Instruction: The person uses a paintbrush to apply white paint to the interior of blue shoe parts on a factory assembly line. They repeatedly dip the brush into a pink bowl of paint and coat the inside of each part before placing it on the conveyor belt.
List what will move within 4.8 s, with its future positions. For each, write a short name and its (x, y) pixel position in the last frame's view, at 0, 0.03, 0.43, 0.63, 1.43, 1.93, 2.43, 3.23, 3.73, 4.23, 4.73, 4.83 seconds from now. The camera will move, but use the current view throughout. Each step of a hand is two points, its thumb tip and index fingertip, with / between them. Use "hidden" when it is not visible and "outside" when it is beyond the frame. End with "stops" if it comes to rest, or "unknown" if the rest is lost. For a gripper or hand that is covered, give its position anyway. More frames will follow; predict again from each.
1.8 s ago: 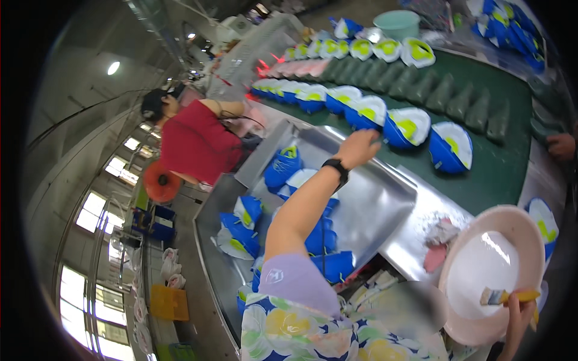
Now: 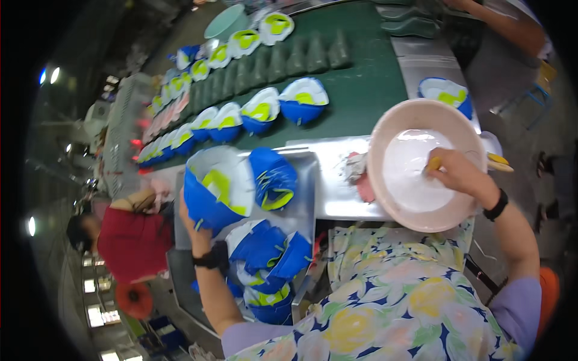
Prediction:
yellow-handled paintbrush: (433, 166) (433, 163) (434, 130) (457, 121) (427, 148) (455, 126) (441, 145) (445, 163) (432, 145) (429, 145) (454, 152) (453, 135)
blue shoe upper with green tongue: (218, 188) (221, 187) (351, 177) (371, 167) (336, 159) (372, 144) (371, 129) (377, 188) (381, 171) (345, 165) (376, 171) (375, 171)
left hand: (207, 196)/(199, 181) (209, 194)/(203, 179) (340, 149)/(342, 138) (354, 134)/(356, 123) (324, 134)/(326, 122) (357, 113)/(360, 104) (347, 120)/(347, 104) (380, 154)/(390, 149) (357, 137)/(372, 129) (311, 142)/(323, 123) (360, 131)/(371, 122) (354, 129)/(365, 117)
right hand: (428, 174)/(431, 169) (430, 171)/(433, 165) (431, 144)/(435, 133) (447, 134)/(456, 129) (425, 159)/(424, 151) (453, 128)/(457, 126) (444, 139)/(439, 148) (439, 178)/(446, 162) (431, 152)/(435, 149) (425, 156)/(424, 147) (451, 163)/(452, 156) (449, 152)/(454, 145)

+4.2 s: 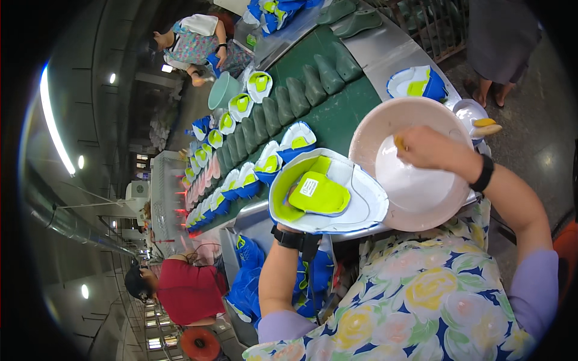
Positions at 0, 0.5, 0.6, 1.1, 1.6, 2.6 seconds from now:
yellow-handled paintbrush: (400, 144) (405, 146) (388, 133) (393, 156) (373, 159) (409, 155)
blue shoe upper with green tongue: (327, 192) (354, 189) (356, 190) (335, 164) (353, 199) (327, 119)
left hand: (289, 185)/(301, 165) (318, 164)/(334, 149) (312, 164)/(327, 148) (308, 165)/(310, 145) (335, 174)/(353, 161) (331, 132)/(312, 124)
right hand: (400, 157)/(398, 148) (404, 158)/(407, 150) (388, 152)/(396, 142) (385, 154)/(394, 160) (373, 173)/(372, 158) (410, 158)/(412, 154)

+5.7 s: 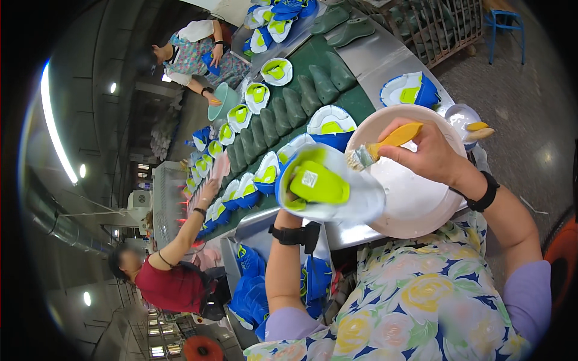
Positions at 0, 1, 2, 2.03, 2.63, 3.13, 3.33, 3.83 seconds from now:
yellow-handled paintbrush: (384, 146) (392, 152) (387, 155) (387, 158) (376, 158) (337, 167) (365, 152) (402, 159)
blue shoe upper with green tongue: hidden (345, 202) (326, 185) (324, 185) (318, 194) (354, 213) (340, 206) (272, 203)
right hand: (381, 156)/(381, 145) (389, 159)/(395, 153) (379, 155)/(390, 156) (378, 157)/(388, 159) (371, 167)/(373, 158) (338, 179)/(336, 169) (363, 161)/(375, 153) (400, 155)/(402, 152)

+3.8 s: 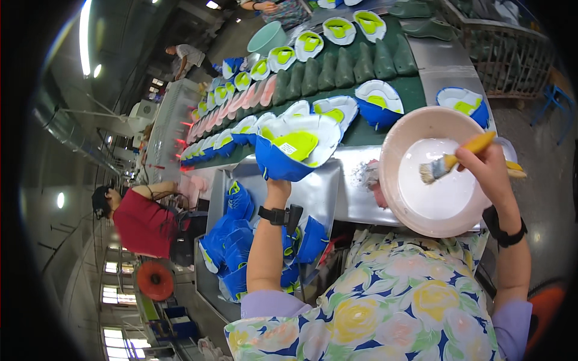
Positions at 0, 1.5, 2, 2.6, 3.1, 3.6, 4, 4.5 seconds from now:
yellow-handled paintbrush: (456, 158) (476, 171) (479, 165) (468, 164) (491, 159) (468, 167) (464, 166) (465, 164)
blue shoe upper with green tongue: (297, 147) (314, 165) stops
left hand: (284, 160)/(280, 147) (449, 168)/(454, 158) (443, 165)/(440, 163) (425, 158)/(421, 158) (383, 139)/(384, 135) (444, 173)/(448, 166) (446, 170)/(451, 164) (439, 170)/(442, 166)
right hand: (458, 153)/(457, 152) (489, 155)/(479, 149) (488, 159)/(478, 151) (484, 162)/(476, 154) (498, 156)/(489, 151) (487, 156)/(475, 158) (485, 155)/(474, 158) (484, 159)/(473, 160)

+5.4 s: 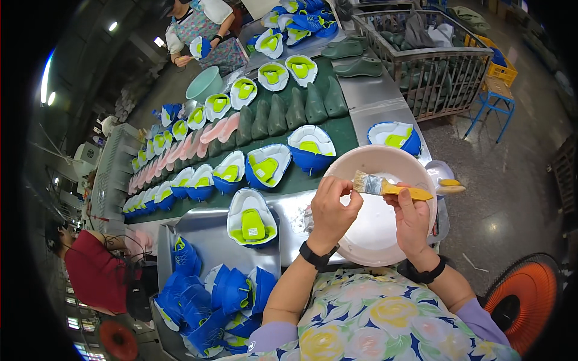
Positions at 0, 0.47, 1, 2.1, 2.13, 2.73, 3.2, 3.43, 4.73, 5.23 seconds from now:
yellow-handled paintbrush: (390, 189) (401, 179) (410, 192) (402, 190) (402, 190) (388, 189) (391, 192) (390, 194) (385, 200) (401, 183)
left hand: (349, 190)/(348, 188) (300, 183)/(298, 182) (317, 200)/(308, 199) (354, 210)/(355, 206) (351, 209)/(352, 205) (347, 211)/(346, 208) (353, 212)/(352, 200) (351, 209)/(352, 201) (348, 206)/(346, 203) (286, 194)/(284, 194)
right hand: (407, 191)/(397, 184) (420, 174)/(409, 174) (418, 182)/(405, 189) (421, 188)/(409, 184) (421, 189)/(409, 184) (408, 185)/(395, 189) (410, 191)/(397, 189) (410, 191)/(397, 189) (397, 205)/(391, 196) (419, 178)/(406, 181)

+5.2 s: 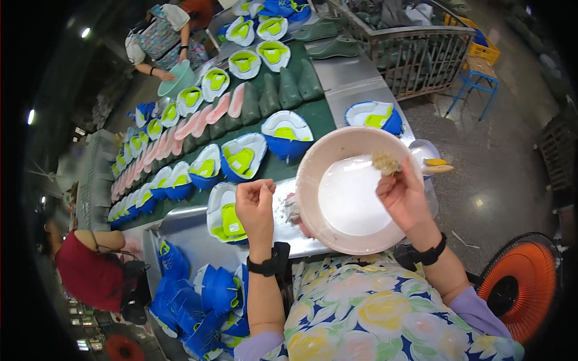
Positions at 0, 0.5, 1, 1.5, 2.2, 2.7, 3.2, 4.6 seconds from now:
yellow-handled paintbrush: (388, 165) (386, 178) (387, 193) (390, 192) (414, 173) (380, 189) (360, 173) (407, 144)
left hand: (264, 184)/(262, 184) (311, 197)/(310, 186) (358, 213)/(354, 208) (307, 195)/(311, 184) (264, 220)/(265, 219) (280, 234)/(281, 230) (294, 239)/(295, 237) (281, 230)/(285, 232)
right hand: (408, 159)/(393, 163) (395, 167)/(383, 175) (390, 175)/(381, 178) (398, 175)/(391, 178) (422, 170)/(418, 166) (382, 192)/(384, 183) (362, 176)/(362, 168) (410, 142)/(411, 138)

